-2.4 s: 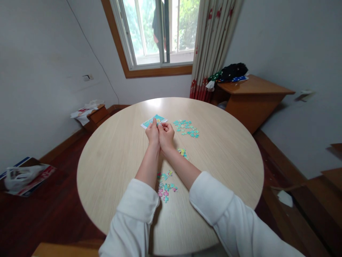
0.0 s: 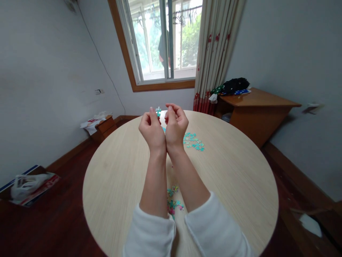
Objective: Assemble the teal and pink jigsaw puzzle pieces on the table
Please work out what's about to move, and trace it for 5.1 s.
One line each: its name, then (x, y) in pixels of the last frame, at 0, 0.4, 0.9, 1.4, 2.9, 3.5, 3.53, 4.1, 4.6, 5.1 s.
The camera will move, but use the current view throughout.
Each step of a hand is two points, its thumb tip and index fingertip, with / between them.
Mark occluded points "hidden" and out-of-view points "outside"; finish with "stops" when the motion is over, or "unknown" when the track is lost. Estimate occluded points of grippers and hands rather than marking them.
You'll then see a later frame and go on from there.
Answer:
teal and white puzzle piece: (159, 111) (153, 112) (156, 114) (156, 115) (180, 154) (180, 158) (180, 158) (177, 159) stops
left hand: (152, 103)/(158, 120) (146, 104)/(153, 120) (151, 103)/(156, 121) (150, 104)/(156, 122) (159, 148)/(156, 151) (157, 147)/(155, 151) (157, 147)/(155, 151) (156, 147)/(154, 151) stops
right hand: (169, 106)/(164, 105) (168, 107)/(162, 109) (158, 107)/(155, 112) (159, 108)/(156, 114) (179, 151)/(181, 153) (177, 156)/(178, 155) (177, 156)/(177, 156) (177, 160)/(178, 160) stops

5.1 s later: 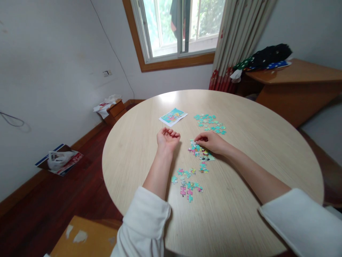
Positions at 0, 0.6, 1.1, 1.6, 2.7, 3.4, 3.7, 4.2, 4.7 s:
left hand: (168, 128)/(166, 131) (168, 128)/(166, 131) (154, 129)/(153, 132) (169, 136)/(166, 135) (172, 141)/(171, 139) (173, 138)/(174, 139) stops
right hand: (195, 144)/(194, 144) (196, 143)/(194, 144) (196, 143)/(194, 144) (199, 140)/(194, 141) (206, 130)/(200, 131) (215, 126)/(209, 125) (214, 126)/(209, 125) (215, 126)/(209, 125) (212, 126)/(206, 126)

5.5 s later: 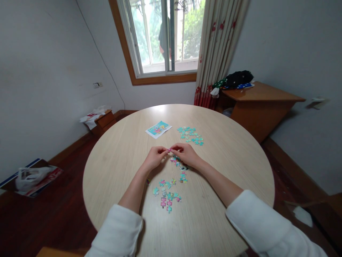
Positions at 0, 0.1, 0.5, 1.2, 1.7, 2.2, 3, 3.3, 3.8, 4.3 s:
pink puzzle piece: (169, 150) (169, 150) (169, 150) (168, 151) (164, 153) stops
teal patterned puzzle piece: (164, 193) (164, 193) (164, 193) (164, 193) (164, 193) (164, 193) (164, 193) (164, 193) (164, 190) (166, 157)
left hand: (172, 151)/(170, 154) (171, 151)/(170, 154) (169, 150)/(168, 153) (169, 150)/(166, 153) (163, 152)/(161, 155) (161, 152)/(159, 155) stops
right hand: (170, 150)/(168, 151) (170, 150)/(169, 152) (170, 151)/(171, 154) (170, 152)/(171, 155) (165, 180)/(163, 181) (165, 197)/(160, 191) (166, 197)/(162, 191) (166, 197)/(162, 191) (166, 196)/(162, 191) (164, 160)/(166, 159)

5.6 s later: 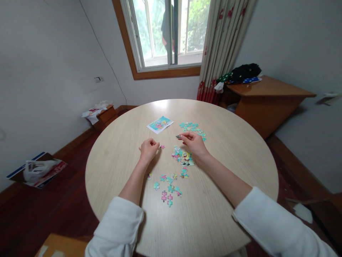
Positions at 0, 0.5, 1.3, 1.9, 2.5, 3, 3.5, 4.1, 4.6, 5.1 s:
teal patterned puzzle piece: (178, 136) (175, 139) (173, 143) (172, 144) (176, 151) (178, 158) (179, 161) (179, 160) (179, 160) hidden
left hand: (158, 143)/(156, 148) (169, 143)/(170, 142) (175, 147)/(173, 141) (174, 147)/(173, 142) (176, 154)/(176, 150) (179, 164)/(178, 160) (179, 168)/(180, 164) (176, 153)/(177, 150) (176, 151)/(178, 147) (160, 150)/(163, 149)
right hand: (178, 135)/(179, 137) (175, 139)/(177, 141) (171, 144)/(176, 145) (172, 144)/(176, 145) (180, 138)/(182, 139) (181, 139)/(182, 140) (181, 150)/(182, 150) (179, 149)/(176, 146) (176, 151)/(173, 146) (177, 153)/(177, 148)

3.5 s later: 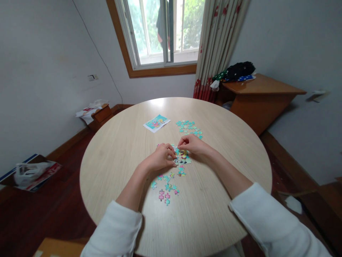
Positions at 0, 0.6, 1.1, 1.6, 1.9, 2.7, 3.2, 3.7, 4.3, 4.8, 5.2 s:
left hand: (176, 166)/(177, 162) (172, 152)/(174, 149) (173, 150)/(175, 145) (156, 149)/(160, 147) (153, 153)/(156, 151) (152, 166)/(155, 166) (149, 172)/(153, 172) (148, 173)/(152, 174) (150, 163)/(153, 166) (156, 157)/(158, 159) (158, 154)/(159, 157)
right hand: (178, 148)/(179, 148) (176, 147)/(173, 145) (172, 149)/(170, 145) (174, 152)/(173, 147) (175, 160)/(173, 155) (178, 158)/(177, 153) (178, 157)/(175, 156) stops

